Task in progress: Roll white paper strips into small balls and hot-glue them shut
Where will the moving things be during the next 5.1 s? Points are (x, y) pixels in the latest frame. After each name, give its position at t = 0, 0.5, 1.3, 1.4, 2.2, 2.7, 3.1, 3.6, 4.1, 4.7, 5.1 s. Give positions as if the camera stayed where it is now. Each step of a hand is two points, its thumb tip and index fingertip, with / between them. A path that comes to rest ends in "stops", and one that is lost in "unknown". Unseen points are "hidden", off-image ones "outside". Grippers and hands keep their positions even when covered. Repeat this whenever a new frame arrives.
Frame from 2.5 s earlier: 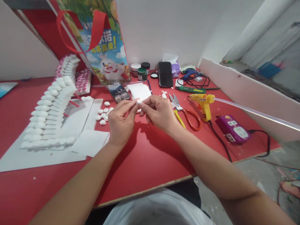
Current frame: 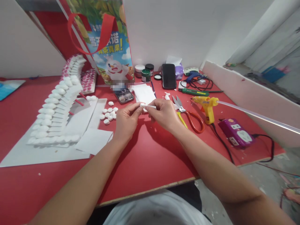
right hand: (145, 106)/(148, 114) (147, 107)/(149, 114) (154, 91)/(146, 106) (151, 97)/(145, 107) (142, 105)/(147, 111) (143, 103)/(149, 111) (145, 106)/(148, 114) (149, 96)/(144, 105) (145, 103)/(147, 112) (148, 105)/(148, 114) (149, 109)/(149, 115)

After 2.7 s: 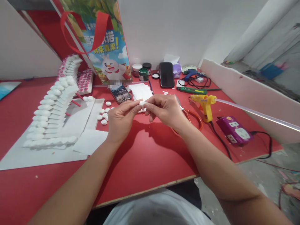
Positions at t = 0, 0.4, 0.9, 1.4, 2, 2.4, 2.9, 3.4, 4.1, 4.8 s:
right hand: (139, 102)/(146, 110) (142, 106)/(146, 113) (146, 95)/(141, 104) (142, 103)/(144, 112) (145, 104)/(145, 113) (147, 108)/(147, 115) (148, 96)/(143, 105) (142, 105)/(141, 106) (146, 106)/(148, 110) (145, 108)/(146, 111)

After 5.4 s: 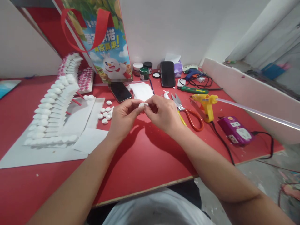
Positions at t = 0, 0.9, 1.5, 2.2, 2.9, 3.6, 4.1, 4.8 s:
small white paper-wrapped ball: (142, 106) (139, 108) (142, 108) (141, 108) (141, 105) (151, 117) (151, 114) (135, 104)
yellow hot glue gun: (206, 102) (206, 102) (206, 102) (206, 102) (206, 102) (206, 102) (206, 102) (205, 84)
left hand: (148, 105)/(144, 104) (142, 108)/(143, 109) (145, 108)/(144, 109) (147, 109)/(141, 107) (147, 108)/(142, 104) (159, 119)/(154, 117) (156, 116)/(153, 116) (135, 102)/(134, 103)
right hand: (146, 106)/(148, 109) (152, 85)/(152, 101) (143, 105)/(148, 108) (143, 108)/(147, 112) (142, 105)/(146, 108) (150, 113)/(160, 121) (202, 118)/(207, 122) (192, 95)/(192, 95)

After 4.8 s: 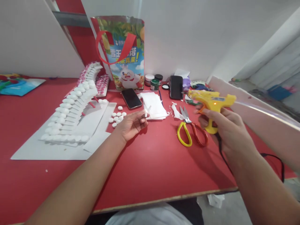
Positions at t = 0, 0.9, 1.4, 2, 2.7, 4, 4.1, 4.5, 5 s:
small white paper-wrapped ball: (146, 113) (150, 114) (150, 114) (148, 114) (150, 115) (150, 115) (150, 115) (154, 117) (157, 120)
yellow hot glue gun: (215, 104) (177, 120) (176, 120) (177, 120) (178, 119) (182, 116) (188, 114) (214, 115) (211, 117)
left hand: (146, 111)/(145, 112) (154, 115)/(150, 113) (155, 115)/(151, 113) (151, 112)/(148, 113) (152, 114)/(150, 115) (151, 114)/(150, 115) (152, 114)/(150, 114) (157, 118)/(154, 116) (161, 123)/(159, 119)
right hand: (202, 112)/(201, 112) (169, 123)/(171, 130) (168, 122)/(170, 130) (169, 123)/(170, 130) (169, 122)/(173, 130) (173, 119)/(177, 129) (179, 116)/(181, 126) (204, 115)/(205, 123) (202, 123)/(214, 131)

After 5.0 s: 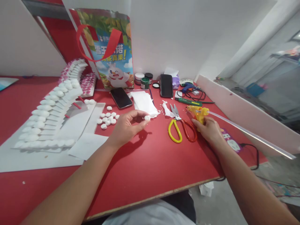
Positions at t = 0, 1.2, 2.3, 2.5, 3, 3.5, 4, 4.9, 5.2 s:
left hand: (151, 121)/(149, 117) (150, 121)/(150, 119) (156, 121)/(148, 119) (156, 123)/(149, 119) (152, 123)/(146, 118) (155, 125)/(144, 120) (151, 123)/(146, 119) (154, 123)/(152, 121) (151, 118)/(148, 115)
right hand: (191, 119)/(201, 126) (155, 116)/(157, 119) (154, 120)/(153, 123) (154, 120)/(153, 125) (153, 122)/(151, 125) (153, 122)/(149, 126) (152, 124)/(147, 123) (152, 121)/(152, 125) (154, 119)/(149, 118)

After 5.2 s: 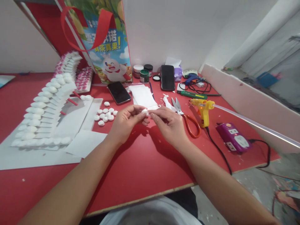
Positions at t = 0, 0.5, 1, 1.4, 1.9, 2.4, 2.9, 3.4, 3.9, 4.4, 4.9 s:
small white paper-wrapped ball: (145, 111) (143, 113) (142, 114) (147, 115) (149, 116) (149, 116) (142, 110) (144, 111) (148, 114) stops
yellow hot glue gun: (203, 106) (203, 106) (203, 106) (203, 106) (203, 106) (203, 106) (203, 106) (214, 103) (185, 124) (183, 124) (182, 124)
right hand: (153, 114)/(147, 114) (153, 112)/(157, 117) (153, 115)/(147, 116) (150, 116)/(150, 118) (152, 116)/(152, 120) (154, 116)/(157, 121) (199, 121)/(205, 119) (199, 113)/(202, 118) (174, 130)/(174, 141) (172, 130)/(178, 145) (173, 131)/(184, 147)

